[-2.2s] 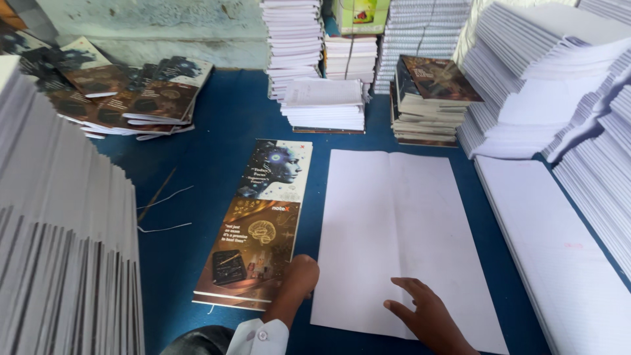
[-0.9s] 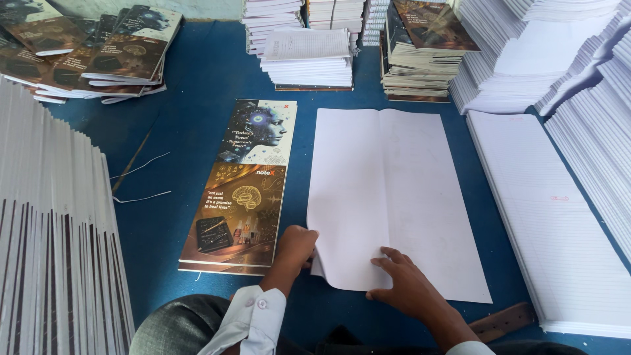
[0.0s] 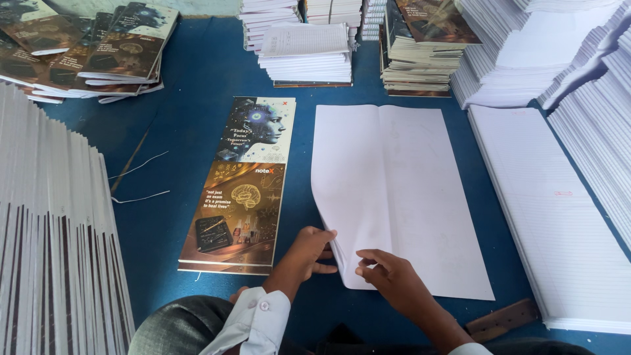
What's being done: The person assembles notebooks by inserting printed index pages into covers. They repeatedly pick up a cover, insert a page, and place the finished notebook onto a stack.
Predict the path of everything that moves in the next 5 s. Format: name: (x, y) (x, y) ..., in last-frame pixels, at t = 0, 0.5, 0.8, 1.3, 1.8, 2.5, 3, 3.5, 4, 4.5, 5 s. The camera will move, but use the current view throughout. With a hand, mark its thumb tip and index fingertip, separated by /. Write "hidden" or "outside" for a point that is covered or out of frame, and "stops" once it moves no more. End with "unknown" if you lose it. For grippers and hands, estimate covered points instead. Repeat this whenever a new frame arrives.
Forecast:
left hand: (334, 230)/(329, 236) (340, 226)/(337, 234) (341, 226)/(338, 233) (340, 226)/(338, 233) (330, 225)/(291, 215) (350, 225)/(333, 227) (363, 230)/(338, 226) (334, 236)/(328, 241) (350, 234)/(336, 239) (329, 219)/(330, 239) (343, 213)/(324, 221)
right hand: (359, 269)/(360, 258) (357, 265)/(356, 262) (355, 264)/(354, 260) (358, 262)/(356, 264) (371, 257)/(373, 260) (366, 256)/(369, 265) (362, 259)/(369, 266) (367, 248)/(365, 265) (356, 270)/(366, 253) (368, 267)/(371, 266) (360, 270)/(367, 272)

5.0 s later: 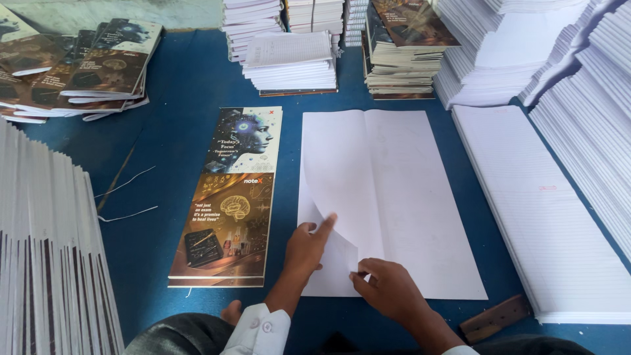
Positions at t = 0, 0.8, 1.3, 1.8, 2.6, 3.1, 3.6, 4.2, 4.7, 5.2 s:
folded bundle of ruled pages: (536, 202) (536, 202) (536, 202) (533, 195) (534, 198) (535, 198) (534, 197) (535, 196) (519, 201) (501, 205)
left hand: (333, 223)/(314, 231) (327, 233)/(313, 224) (323, 232)/(310, 225) (325, 230)/(313, 225) (326, 232)/(315, 226) stops
right hand: (352, 279)/(359, 281) (475, 225)/(482, 217) (505, 246)/(516, 229) (512, 240)/(524, 228) (505, 238)/(515, 227) (503, 242)/(515, 231) (504, 239)/(515, 230) (505, 238)/(514, 231) (479, 229)/(488, 226) (464, 237)/(480, 231)

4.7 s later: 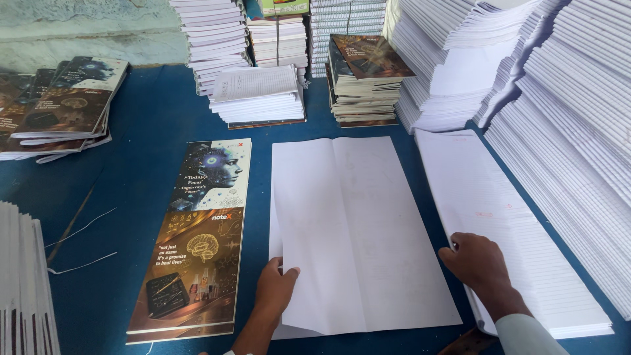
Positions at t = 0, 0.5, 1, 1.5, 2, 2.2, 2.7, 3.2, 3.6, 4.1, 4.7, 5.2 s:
white printed index sheet: (351, 227) (350, 228) (349, 226) (348, 226) (342, 232) (337, 236) (331, 237) (325, 236) (338, 232) (371, 233) (372, 240) (362, 227)
folded bundle of ruled pages: (480, 225) (465, 228) (459, 229) (452, 225) (413, 219) (396, 227) (385, 228) (378, 230) (377, 234) (406, 227) hidden hidden
left hand: (297, 269)/(287, 263) (295, 271)/(290, 267) (291, 268)/(285, 257) (290, 262)/(283, 252) (286, 264)/(277, 256) (275, 263)/(270, 245) (285, 265)/(282, 255) (291, 269)/(291, 253) (347, 265)/(343, 257) (331, 275)/(322, 258) (338, 275)/(334, 269) (314, 239)/(325, 254)
right hand: (447, 253)/(455, 250) (434, 261)/(449, 254) (465, 248)/(501, 261) (478, 235)/(484, 237) (439, 227)/(441, 220) (423, 232)/(424, 225) (410, 234)/(414, 229) (402, 237)/(407, 232) (397, 241)/(402, 237) (398, 248)/(404, 243) (391, 245)/(394, 248) (390, 240)/(386, 238)

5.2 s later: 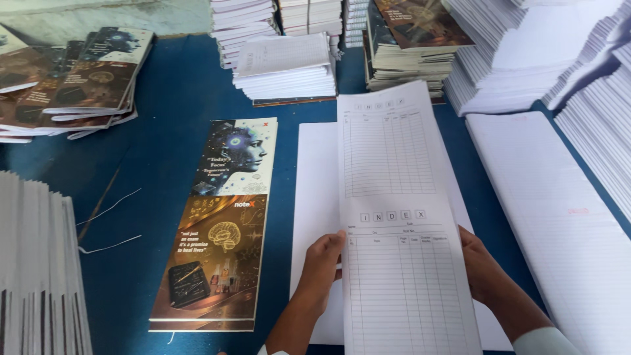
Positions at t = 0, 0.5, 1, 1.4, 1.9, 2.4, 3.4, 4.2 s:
white printed index sheet: (397, 219) (383, 220) (381, 219) (382, 219) (379, 221) (374, 223) (377, 222) (390, 231)
left hand: (344, 230)/(355, 246) (330, 217)/(341, 220) (327, 222)/(340, 222) (327, 222)/(340, 222) (326, 224)/(338, 227) (332, 222)/(341, 228) (337, 221)/(341, 221) (348, 227)/(353, 223)
right hand: (430, 235)/(424, 231) (426, 251)/(421, 242) (423, 252)/(419, 244) (425, 252)/(419, 247) (421, 256)/(417, 246) (413, 259)/(409, 250) (421, 254)/(421, 244) (458, 215)/(441, 212)

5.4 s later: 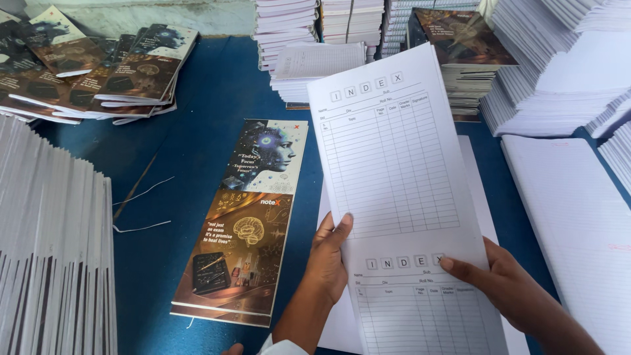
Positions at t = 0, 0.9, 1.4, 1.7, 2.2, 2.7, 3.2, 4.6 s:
white printed index sheet: (404, 248) (451, 213) (446, 224) (444, 227) (448, 224) (445, 227) (445, 227) (479, 229)
glossy printed notebook cover: (252, 204) (252, 204) (252, 204) (254, 203) (253, 197) (251, 196) (255, 194) (402, 226)
left hand: (351, 215)/(358, 207) (375, 241)/(377, 241) (292, 254)/(252, 225) (291, 255)/(262, 232) (274, 230)/(280, 227) (278, 251)/(268, 223) (287, 237)/(275, 218) (406, 293)/(414, 268)
right hand: (435, 255)/(446, 256) (490, 234)/(483, 231) (477, 241)/(474, 237) (475, 243)/(473, 238) (480, 242)/(477, 237) (476, 244)/(475, 237) (478, 242)/(476, 236) (510, 241)/(513, 237)

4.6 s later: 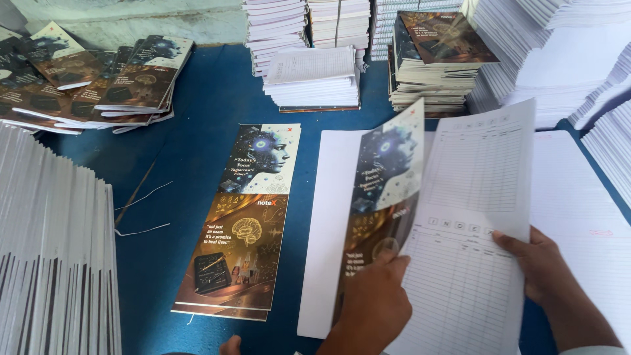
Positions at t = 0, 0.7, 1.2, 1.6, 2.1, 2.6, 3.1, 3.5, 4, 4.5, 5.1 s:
white printed index sheet: (467, 223) (481, 233) (473, 219) (487, 211) hidden hidden hidden hidden hidden hidden hidden
glossy printed notebook cover: (381, 219) (414, 242) (401, 235) (409, 233) (410, 231) (412, 232) (416, 234) (415, 234) (418, 233) (417, 235) (421, 226)
left hand: (394, 287)/(403, 262) (440, 297)/(426, 273) (342, 230)/(357, 233) (343, 221)/(361, 228) (344, 222)/(365, 230) (346, 222)/(365, 231) (352, 228)/(370, 237) (362, 232)/(374, 236) (369, 237)/(378, 237) (369, 237)/(377, 238) (370, 229)/(376, 223)
right hand: (497, 234)/(501, 230) (466, 245)/(460, 234) (457, 244)/(447, 231) (465, 249)/(455, 229) (465, 249)/(452, 239) (465, 251)/(453, 240) (466, 254)/(453, 245) (458, 261)/(450, 249) (460, 255)/(452, 235) (472, 221)/(458, 212) (466, 222)/(463, 199)

